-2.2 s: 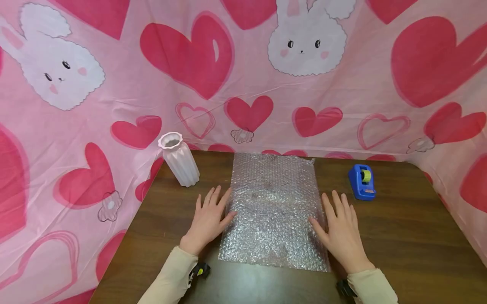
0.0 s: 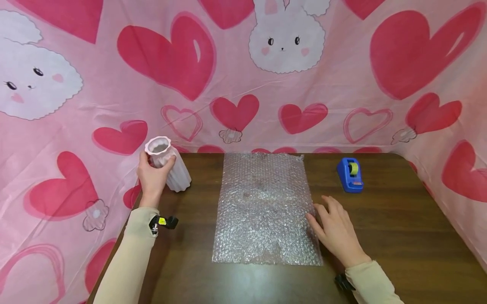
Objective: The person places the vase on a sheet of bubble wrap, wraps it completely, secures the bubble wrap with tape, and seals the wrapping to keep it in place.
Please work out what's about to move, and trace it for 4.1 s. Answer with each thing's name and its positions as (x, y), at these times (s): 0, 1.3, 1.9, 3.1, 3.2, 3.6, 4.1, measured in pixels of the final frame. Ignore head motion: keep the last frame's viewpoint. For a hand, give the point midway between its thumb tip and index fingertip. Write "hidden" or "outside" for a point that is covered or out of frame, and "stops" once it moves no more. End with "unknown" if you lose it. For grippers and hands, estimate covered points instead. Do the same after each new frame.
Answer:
white ribbed vase: (170, 165) (241, 193) (269, 207) (276, 214) (276, 215) (272, 217) (268, 222)
left hand: (160, 153) (240, 181) (267, 193) (256, 187) (254, 192) (264, 215) (253, 220)
right hand: (313, 215) (302, 215) (283, 220) (284, 229) (285, 231) stops

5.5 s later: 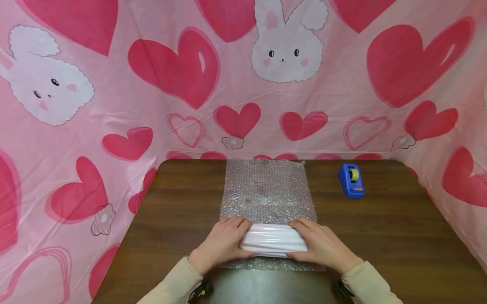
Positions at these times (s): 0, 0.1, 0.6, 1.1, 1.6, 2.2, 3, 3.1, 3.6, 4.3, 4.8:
left hand: (253, 243) (254, 243) (261, 248) (262, 253) (262, 248) (262, 241) (261, 237) (262, 237) (266, 245) (265, 238) (266, 235)
right hand: (288, 242) (288, 243) (288, 243) (288, 241) (288, 240) (278, 245) (279, 241) (278, 239) (278, 237) (279, 236) (277, 244)

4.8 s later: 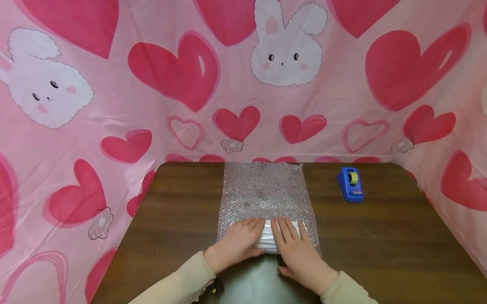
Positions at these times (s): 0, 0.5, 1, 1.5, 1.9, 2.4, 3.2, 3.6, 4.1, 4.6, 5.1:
right hand: (276, 249) (278, 241) (276, 244) (275, 239) stops

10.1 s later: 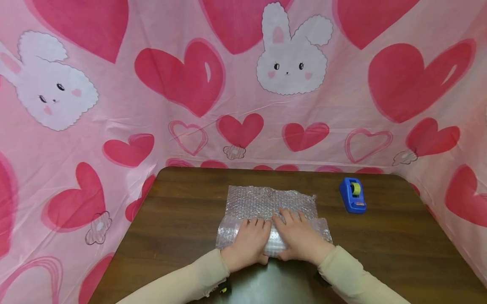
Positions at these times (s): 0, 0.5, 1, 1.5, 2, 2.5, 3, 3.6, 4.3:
right hand: (276, 240) (279, 249) (282, 251) (282, 249) (281, 247) (281, 247) (277, 239) (284, 246) (284, 246)

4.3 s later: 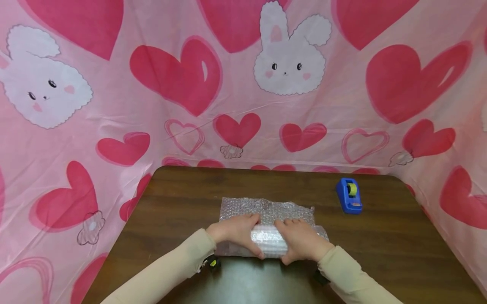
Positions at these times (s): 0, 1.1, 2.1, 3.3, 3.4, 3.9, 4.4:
right hand: (281, 247) (280, 243) (276, 243) (277, 242) (277, 242) (276, 239) (275, 234)

